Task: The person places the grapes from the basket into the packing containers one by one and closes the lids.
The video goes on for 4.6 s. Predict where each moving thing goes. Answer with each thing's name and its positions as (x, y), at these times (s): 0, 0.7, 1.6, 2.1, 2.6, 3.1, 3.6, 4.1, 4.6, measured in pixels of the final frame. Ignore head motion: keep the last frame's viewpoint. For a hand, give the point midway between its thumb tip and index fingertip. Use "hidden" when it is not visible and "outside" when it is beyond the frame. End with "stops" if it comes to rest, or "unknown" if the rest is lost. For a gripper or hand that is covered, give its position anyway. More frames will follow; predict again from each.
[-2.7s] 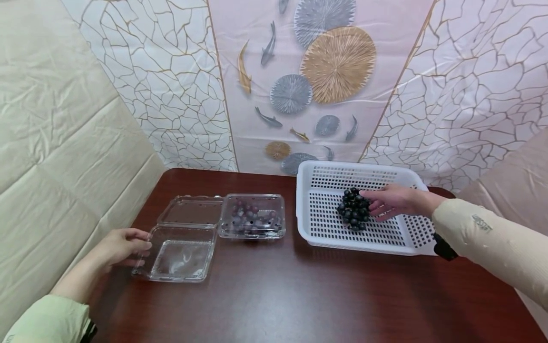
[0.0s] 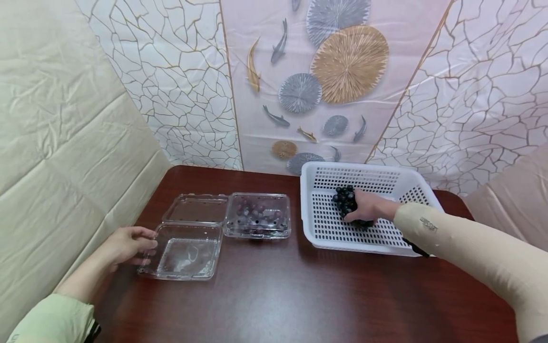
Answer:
bunch of black grapes: (352, 206) (352, 201) (340, 176) (297, 180) (252, 198) (214, 233) (196, 249) (186, 250) (180, 256)
right hand: (354, 202) (355, 196) (342, 174) (298, 179) (257, 196) (221, 233) (201, 251) (192, 246) (193, 256)

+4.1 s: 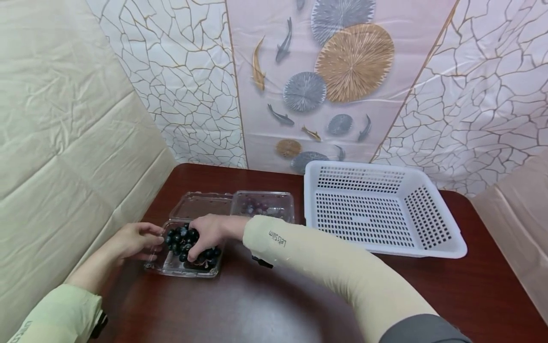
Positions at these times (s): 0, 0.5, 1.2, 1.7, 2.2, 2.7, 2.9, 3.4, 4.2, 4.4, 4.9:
left hand: (171, 235) (170, 236) (170, 233) (174, 213) (181, 207) (179, 211) (177, 211) (174, 207) (168, 193) (169, 195) (168, 214)
right hand: (196, 242) (198, 253) (208, 251) (220, 259) (232, 252) (228, 262) (225, 265) (221, 266) (220, 263) stops

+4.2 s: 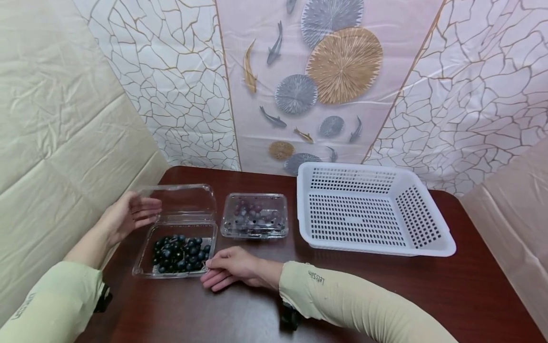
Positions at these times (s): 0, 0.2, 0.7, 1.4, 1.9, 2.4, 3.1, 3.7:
left hand: (159, 196) (160, 198) (160, 217) (157, 240) (160, 241) (160, 237) (154, 246) (152, 253)

